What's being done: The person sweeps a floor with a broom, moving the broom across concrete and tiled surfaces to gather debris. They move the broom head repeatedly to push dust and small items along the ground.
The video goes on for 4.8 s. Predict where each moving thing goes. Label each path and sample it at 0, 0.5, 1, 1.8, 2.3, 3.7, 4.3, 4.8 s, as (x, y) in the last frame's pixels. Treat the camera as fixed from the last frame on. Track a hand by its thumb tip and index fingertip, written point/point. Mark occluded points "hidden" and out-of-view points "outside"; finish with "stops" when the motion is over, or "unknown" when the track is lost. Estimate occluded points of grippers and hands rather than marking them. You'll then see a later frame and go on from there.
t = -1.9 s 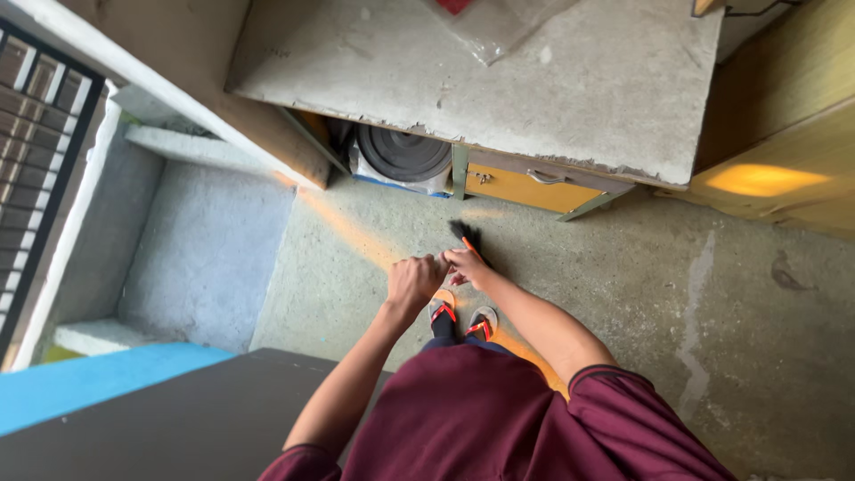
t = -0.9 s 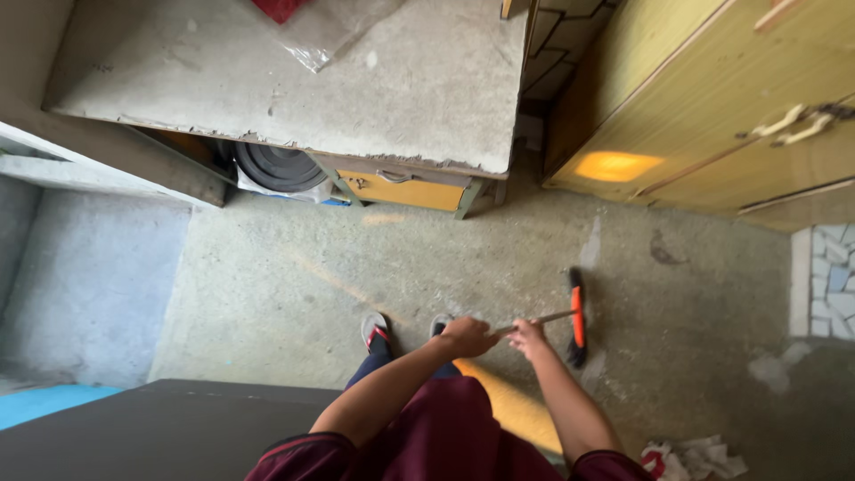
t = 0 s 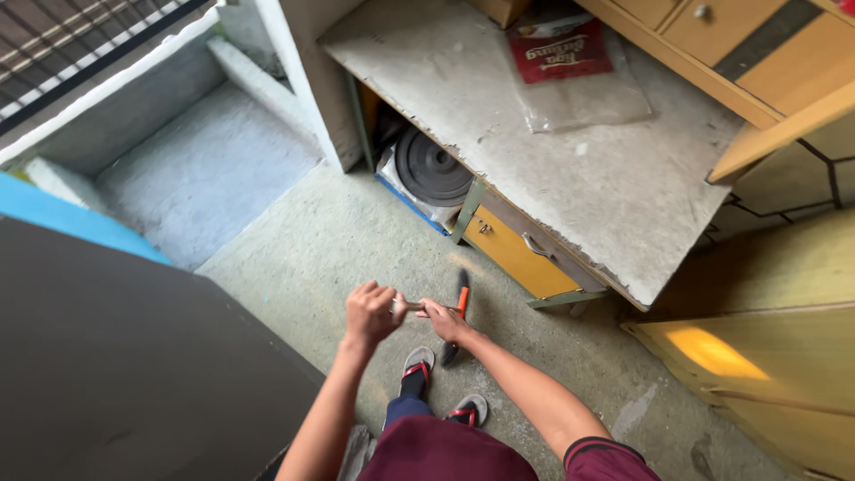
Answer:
broom with orange head and black bristles: (462, 299) (507, 398) outside (536, 434) (531, 458) outside outside outside
left hand: (399, 297)/(389, 307) (484, 373)/(478, 376) outside (500, 452)/(483, 457) (501, 468)/(490, 454) outside outside outside
right hand: (425, 303)/(418, 297) (507, 423)/(517, 407) outside (491, 442)/(494, 434) (479, 475)/(478, 468) outside outside outside

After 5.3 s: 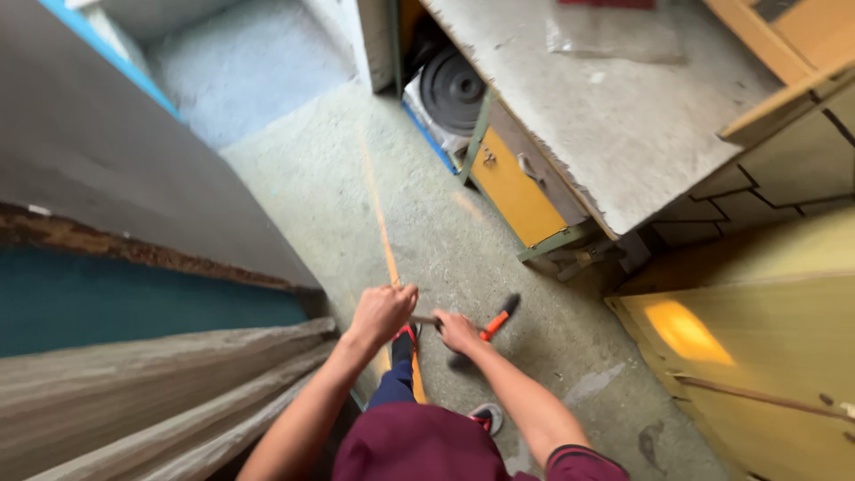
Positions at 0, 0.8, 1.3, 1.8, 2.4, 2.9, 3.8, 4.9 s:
broom with orange head and black bristles: (492, 327) (560, 459) outside (571, 470) (563, 420) outside (588, 469) outside
left hand: (414, 295)/(407, 297) (481, 381)/(474, 364) outside (514, 441)/(505, 430) (525, 398)/(512, 391) outside/(531, 477) (547, 462)/(542, 456) outside
right hand: (441, 324)/(435, 316) (505, 410)/(503, 398) outside (533, 423)/(520, 425) (515, 371)/(510, 381) outside (548, 432)/(546, 442) outside

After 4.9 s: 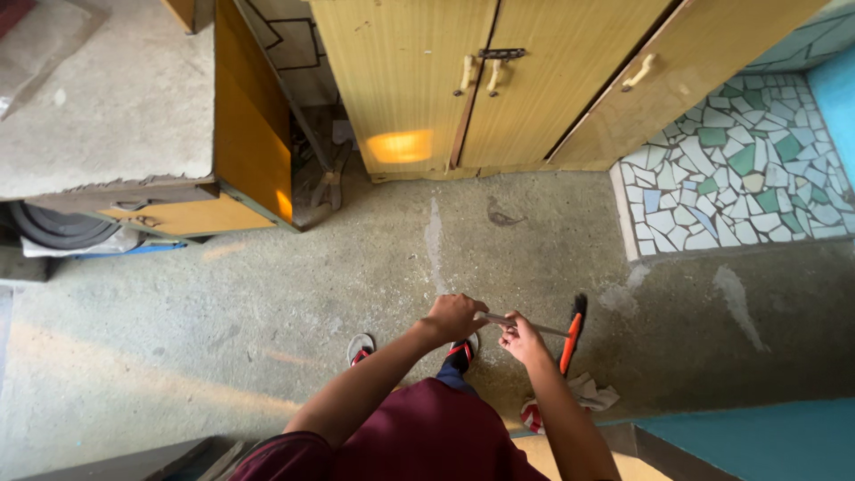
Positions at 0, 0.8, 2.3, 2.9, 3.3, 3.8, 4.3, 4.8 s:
broom with orange head and black bristles: (550, 331) (351, 309) (535, 309) (491, 301) (523, 309) (556, 312) (494, 282) (376, 274)
left hand: (486, 323)/(484, 310) (317, 350)/(307, 355) (477, 324)/(472, 331) (433, 317)/(428, 310) (454, 337)/(454, 331) (493, 363)/(486, 359) (435, 341)/(445, 321) (387, 351)/(379, 349)
right hand: (504, 308)/(509, 319) (320, 340)/(321, 349) (497, 305)/(491, 311) (461, 302)/(456, 307) (473, 309)/(475, 311) (512, 323)/(512, 329) (442, 296)/(447, 300) (364, 309)/(376, 311)

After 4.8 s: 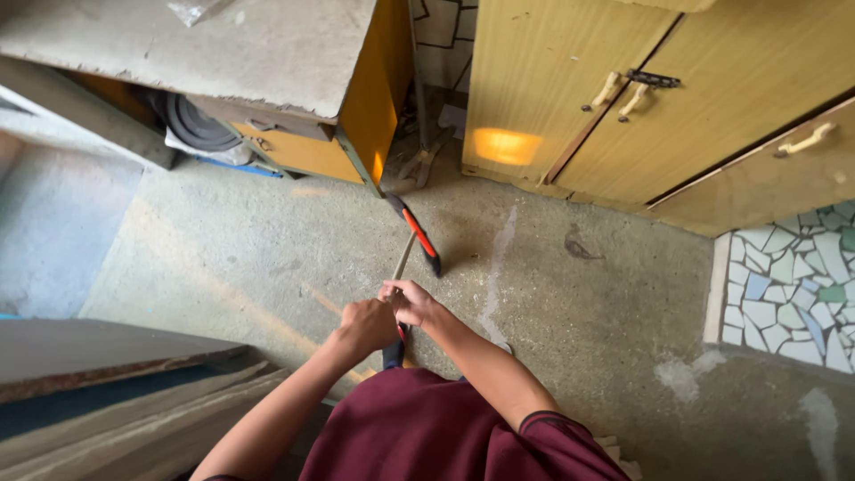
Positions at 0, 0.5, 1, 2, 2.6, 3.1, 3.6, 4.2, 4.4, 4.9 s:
broom with orange head and black bristles: (406, 251) (467, 274) (462, 292) (523, 321) (543, 318) (462, 267) (582, 322) (718, 373) (714, 363) (584, 303)
left hand: (386, 326)/(380, 321) (395, 309)/(382, 311) (409, 305)/(402, 305) (454, 301)/(450, 297) (485, 325)/(478, 322) (508, 312)/(496, 315) (548, 336)/(545, 326) (665, 400)/(663, 390) (652, 396)/(648, 386) (561, 330)/(561, 332)
right hand: (384, 280)/(393, 285) (408, 291)/(415, 303) (417, 289)/(422, 295) (468, 300)/(469, 312) (491, 317)/(493, 307) (465, 278)/(465, 278) (533, 320)/(532, 328) (675, 368)/(669, 378) (657, 365)/(654, 377) (533, 317)/(537, 321)

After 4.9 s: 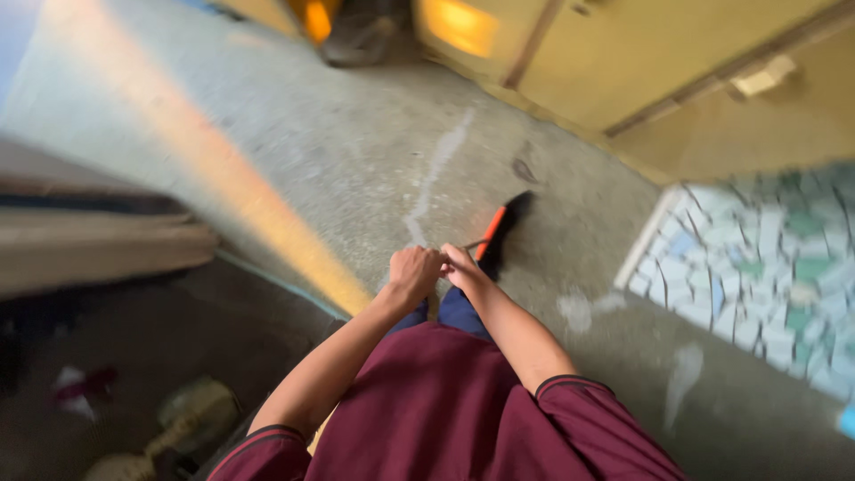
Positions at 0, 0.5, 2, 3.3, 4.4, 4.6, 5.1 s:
broom with orange head and black bristles: (481, 242) (417, 179) (479, 187) (437, 169) (479, 170) (372, 150) (371, 115)
left hand: (439, 264)/(441, 266) (423, 225)/(421, 227) (493, 217)/(492, 234) (466, 187)/(463, 196) (425, 192)/(424, 204) (371, 178)/(371, 194) (338, 144)/(343, 160)
right hand: (433, 248)/(436, 252) (413, 212)/(411, 218) (467, 213)/(471, 221) (435, 188)/(439, 193) (436, 197)/(438, 204) (381, 180)/(381, 187) (379, 154)/(383, 159)

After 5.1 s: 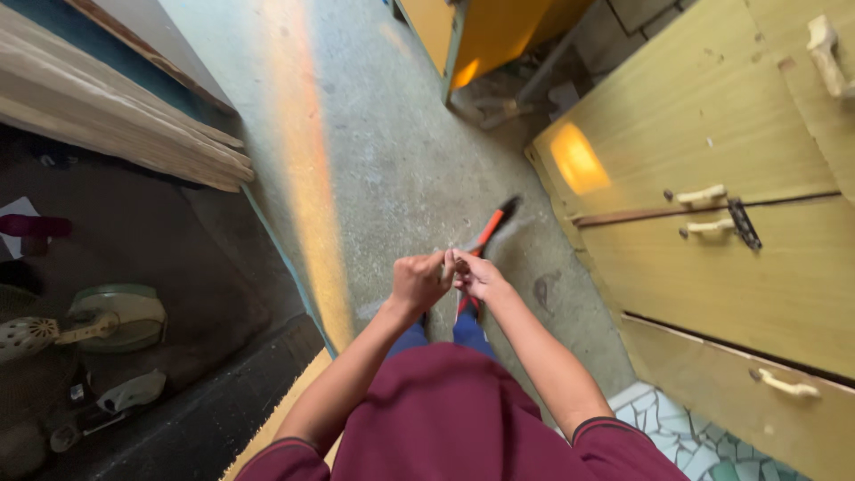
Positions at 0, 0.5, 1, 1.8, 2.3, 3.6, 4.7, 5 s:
broom with orange head and black bristles: (485, 235) (562, 281) (479, 223) (521, 201) (410, 161) (515, 332) (590, 428) (548, 377)
left hand: (452, 256)/(443, 268) (514, 266)/(505, 274) (460, 260)/(458, 271) (477, 224)/(469, 234) (433, 192)/(422, 194) (514, 377)/(501, 376) (565, 446)/(553, 432) (527, 411)/(518, 399)
right hand: (455, 251)/(455, 259) (507, 266)/(508, 275) (449, 240)/(453, 247) (481, 215)/(481, 224) (406, 186)/(403, 196) (484, 325)/(480, 330) (532, 401)/(536, 410) (494, 363)/(496, 377)

